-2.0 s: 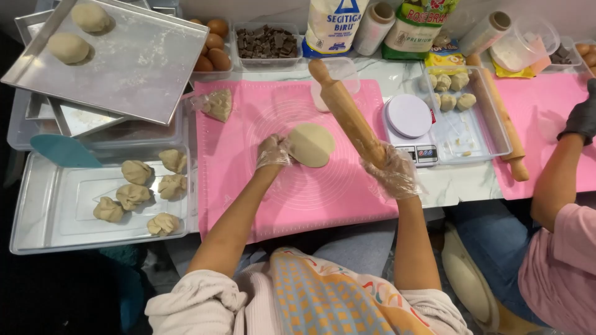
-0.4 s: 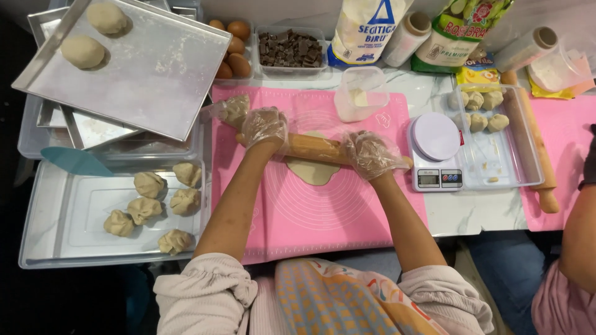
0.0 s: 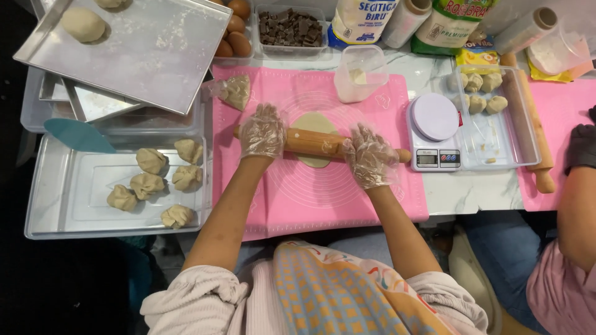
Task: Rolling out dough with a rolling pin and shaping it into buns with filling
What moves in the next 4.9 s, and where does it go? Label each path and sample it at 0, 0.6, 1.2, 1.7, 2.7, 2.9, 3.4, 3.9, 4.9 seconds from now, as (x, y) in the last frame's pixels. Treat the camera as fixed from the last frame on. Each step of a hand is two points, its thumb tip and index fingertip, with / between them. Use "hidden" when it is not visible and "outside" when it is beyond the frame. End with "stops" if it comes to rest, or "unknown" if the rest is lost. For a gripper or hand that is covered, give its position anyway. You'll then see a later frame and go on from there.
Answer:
wooden rolling pin: (319, 144) (320, 157) (330, 134) (329, 137) (318, 160) (341, 131) (400, 123) (394, 125) (396, 126)
left hand: (278, 124)/(272, 110) (285, 137)/(268, 123) (295, 73)/(297, 55) (301, 84)/(297, 76) (273, 152)/(256, 133) (270, 151)/(248, 133) (268, 159)/(257, 140) (267, 159)/(260, 140) (271, 154)/(262, 133)
right hand: (347, 146)/(353, 130) (343, 170)/(360, 148) (374, 135)/(358, 126) (373, 129)/(359, 125) (348, 186)/(359, 158) (356, 178)/(373, 156) (385, 154)/(403, 151) (383, 151)/(404, 138) (294, 24)/(274, 26)

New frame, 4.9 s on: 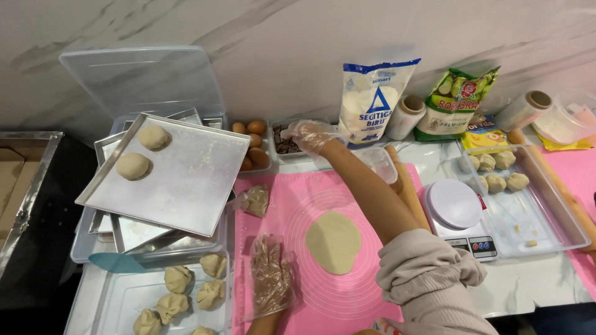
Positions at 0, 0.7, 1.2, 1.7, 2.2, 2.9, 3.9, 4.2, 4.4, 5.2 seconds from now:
left hand: (288, 259)/(277, 241) (286, 262)/(280, 240) (271, 263)/(271, 242) (287, 260)/(281, 240) (286, 258)/(279, 241) (285, 258)/(282, 243) (307, 228)/(308, 227) (309, 229)/(309, 227) (310, 229)/(310, 229) (323, 233)/(325, 219)
right hand: (301, 136)/(284, 138) (300, 141)/(292, 145) (299, 143)/(292, 146) (304, 149)/(295, 152) (307, 143)/(296, 144) (336, 234)/(332, 233) (356, 229)/(356, 220) (352, 226)/(352, 221) (349, 225)/(351, 219) (342, 229)/(340, 220)

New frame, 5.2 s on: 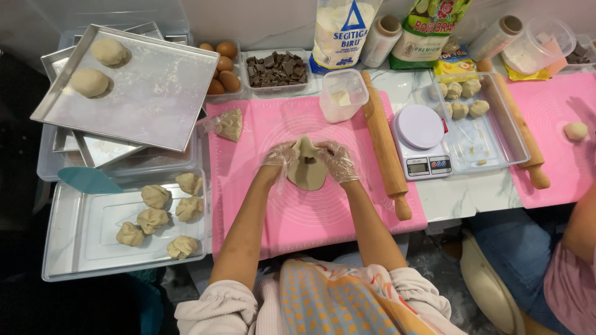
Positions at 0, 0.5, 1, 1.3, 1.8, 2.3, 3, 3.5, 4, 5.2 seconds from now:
left hand: (299, 152)/(301, 141) (303, 148)/(307, 137) (301, 152)/(298, 145) (294, 159)/(292, 154) (300, 157)/(297, 148) (307, 160)/(310, 143) (304, 157)/(304, 149) (297, 158)/(301, 139) (303, 157)/(305, 149) (294, 176)/(291, 163)
right hand: (318, 150)/(315, 142) (313, 152)/(310, 146) (312, 148)/(314, 139) (311, 149)/(310, 141) (311, 149)/(306, 141) (311, 149)/(315, 146) (313, 158)/(315, 153) (307, 151)/(305, 146) (310, 149)/(311, 145) (307, 162)/(302, 158)

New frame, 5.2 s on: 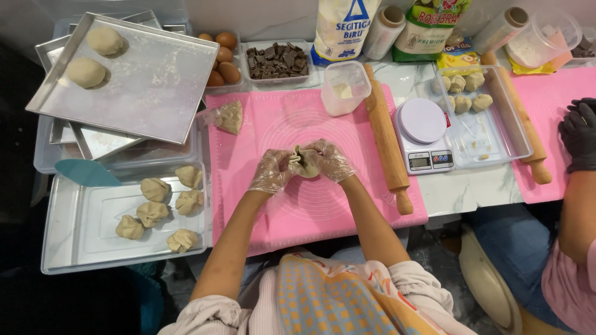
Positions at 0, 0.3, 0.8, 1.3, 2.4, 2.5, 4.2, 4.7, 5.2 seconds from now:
left hand: (294, 169)/(292, 156) (297, 168)/(295, 159) (297, 162)/(299, 150) (296, 164)/(296, 149) (261, 152)/(277, 149) (279, 165)/(279, 156) (254, 151)/(257, 133) (238, 149)/(245, 128) (269, 208)/(232, 162)
right hand: (308, 155)/(302, 151) (302, 157)/(295, 152) (304, 153)/(306, 148) (308, 167)/(308, 153) (305, 158)/(299, 147) (306, 156)/(301, 148) (285, 173)/(290, 155) (275, 208)/(276, 200) (301, 158)/(295, 153)

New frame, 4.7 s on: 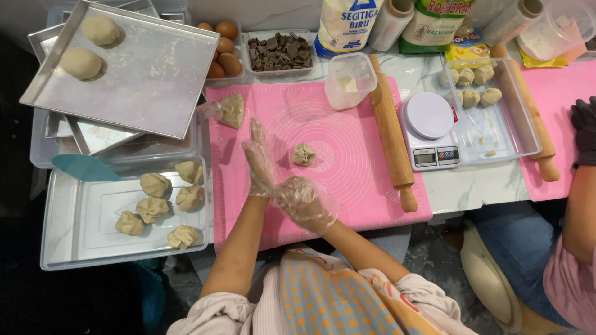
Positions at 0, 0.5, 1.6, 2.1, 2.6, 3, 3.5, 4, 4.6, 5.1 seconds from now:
piece of pale dough: (304, 154) (304, 151) (285, 127) (282, 126) (287, 122) (275, 122) (288, 124) (284, 123) (288, 119) (306, 129)
left hand: (240, 143)/(248, 121) (272, 204)/(234, 158) (275, 115)/(284, 113) (271, 111)/(286, 106) (285, 116)/(292, 107) (266, 116)/(276, 110) (283, 118)/(288, 110) (268, 115)/(286, 109) (266, 117)/(287, 109) (256, 117)/(272, 106)
right hand: (277, 202)/(279, 194) (305, 152)/(299, 148) (279, 137)/(280, 126) (290, 132)/(288, 124) (288, 127)/(294, 122) (294, 124)/(294, 119) (287, 137)/(290, 134) (287, 135)/(288, 131) (287, 128)/(295, 112) (310, 125)/(310, 116)

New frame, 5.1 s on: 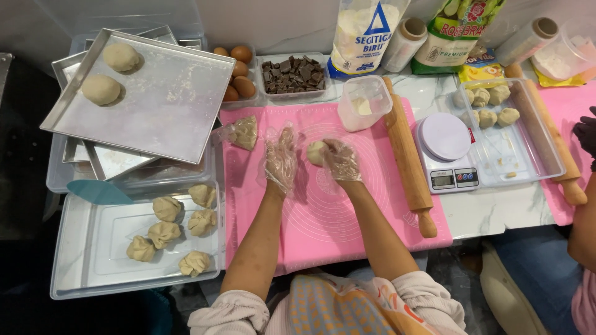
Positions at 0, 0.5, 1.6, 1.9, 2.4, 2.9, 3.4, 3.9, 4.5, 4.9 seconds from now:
piece of pale dough: (318, 153) (324, 147) (302, 173) (300, 177) (309, 166) (298, 184) (296, 184) (300, 183) stops
left hand: (268, 141)/(283, 130) (273, 155)/(286, 139) (268, 176)/(267, 158) (273, 189)/(267, 174) (256, 180)/(264, 167) (286, 176)/(287, 166) (284, 167)/(295, 171) (295, 170)/(300, 170) (285, 172)/(296, 177) (293, 174)/(302, 178)
right hand: (321, 148)/(321, 139) (314, 152)/(315, 133) (320, 164)/(311, 150) (305, 177)/(305, 164) (292, 171)/(304, 148) (290, 203)/(295, 171) (312, 193)/(316, 190) (313, 192)/(318, 191) (318, 191)/(323, 195) (313, 193)/(316, 193)

